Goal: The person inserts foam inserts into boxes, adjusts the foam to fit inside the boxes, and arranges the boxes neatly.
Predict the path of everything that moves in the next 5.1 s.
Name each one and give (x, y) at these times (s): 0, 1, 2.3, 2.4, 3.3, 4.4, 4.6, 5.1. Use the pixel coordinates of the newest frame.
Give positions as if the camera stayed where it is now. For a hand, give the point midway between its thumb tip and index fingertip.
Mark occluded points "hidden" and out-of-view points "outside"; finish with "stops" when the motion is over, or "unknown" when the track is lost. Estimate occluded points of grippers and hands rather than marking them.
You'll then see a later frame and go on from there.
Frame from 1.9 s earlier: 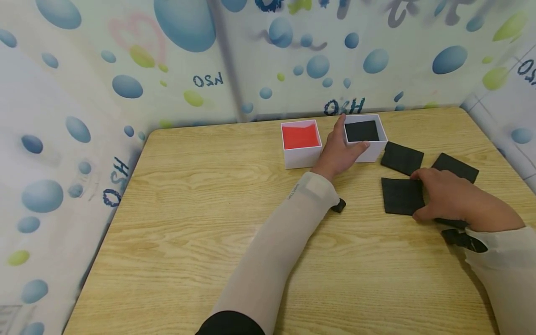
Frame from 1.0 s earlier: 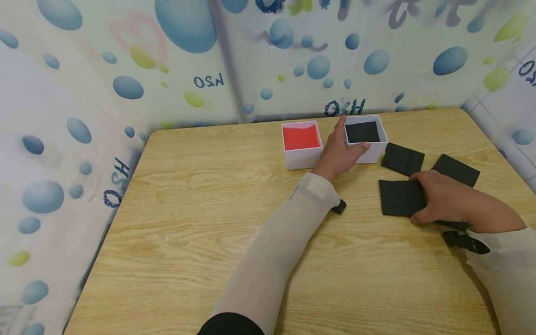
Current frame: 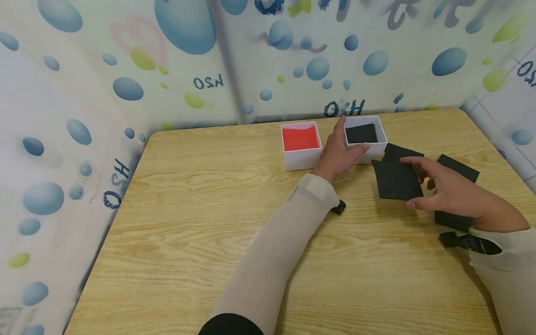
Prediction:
black foam insert: (397, 180) (398, 152) (368, 127) (367, 127) (365, 127) (362, 129) stops
right hand: (400, 180) (401, 152) (373, 123) (372, 122) (371, 120) (361, 135) (361, 137) (362, 140)

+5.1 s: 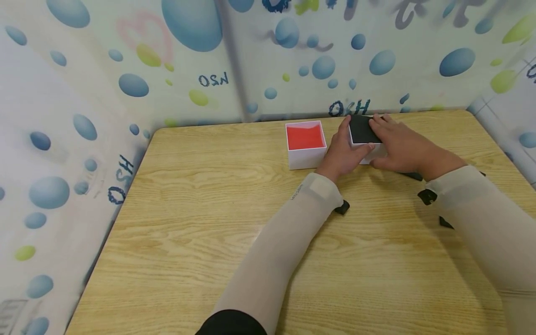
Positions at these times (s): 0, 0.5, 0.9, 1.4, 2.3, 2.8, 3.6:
right hand: (367, 140) (364, 149) (363, 150) (359, 147) (356, 147) (351, 147) (370, 139)

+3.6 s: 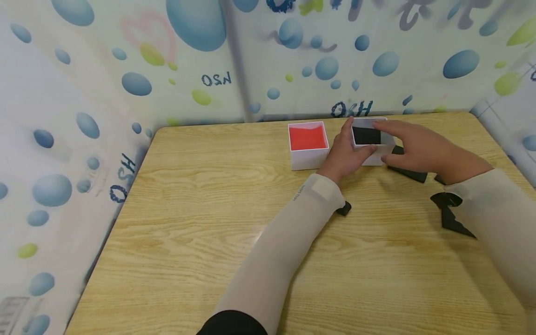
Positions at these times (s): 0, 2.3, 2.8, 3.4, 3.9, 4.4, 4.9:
black foam insert: (454, 221) hidden hidden (462, 200) (448, 183) (421, 162) (405, 144)

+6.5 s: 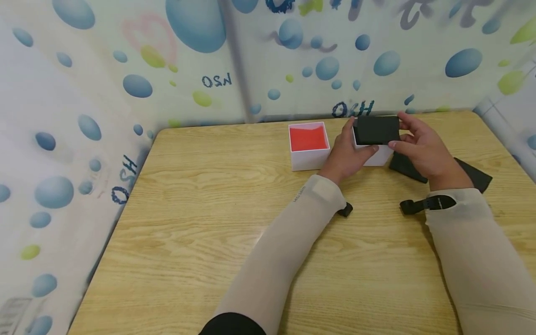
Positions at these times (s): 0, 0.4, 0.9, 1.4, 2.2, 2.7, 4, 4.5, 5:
black foam insert: (378, 129) (375, 129) (374, 130) (373, 131) (372, 130) (369, 129) (363, 132) stops
right hand: (390, 126) (386, 126) (383, 128) (383, 126) (386, 123) (369, 141) (362, 135) (360, 137) (363, 144)

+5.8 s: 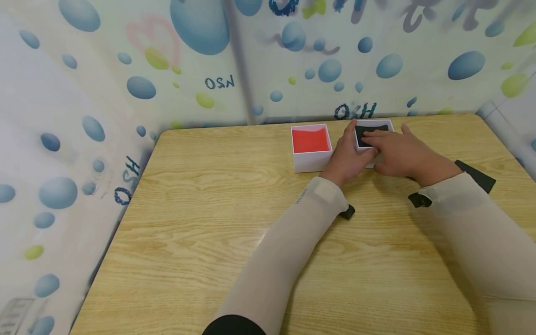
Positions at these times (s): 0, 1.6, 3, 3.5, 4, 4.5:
black foam insert: (477, 176) (477, 176) hidden hidden (472, 172) (470, 155)
right hand: (365, 151) (456, 135) unknown

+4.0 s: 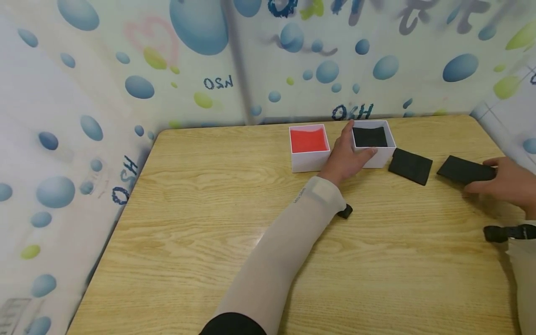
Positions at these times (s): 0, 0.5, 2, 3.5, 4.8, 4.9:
black foam insert: (466, 171) (464, 155) (384, 129) (373, 134) (369, 135) (368, 134)
right hand: (475, 174) (474, 154) (392, 126) (376, 135) (367, 153) (366, 153)

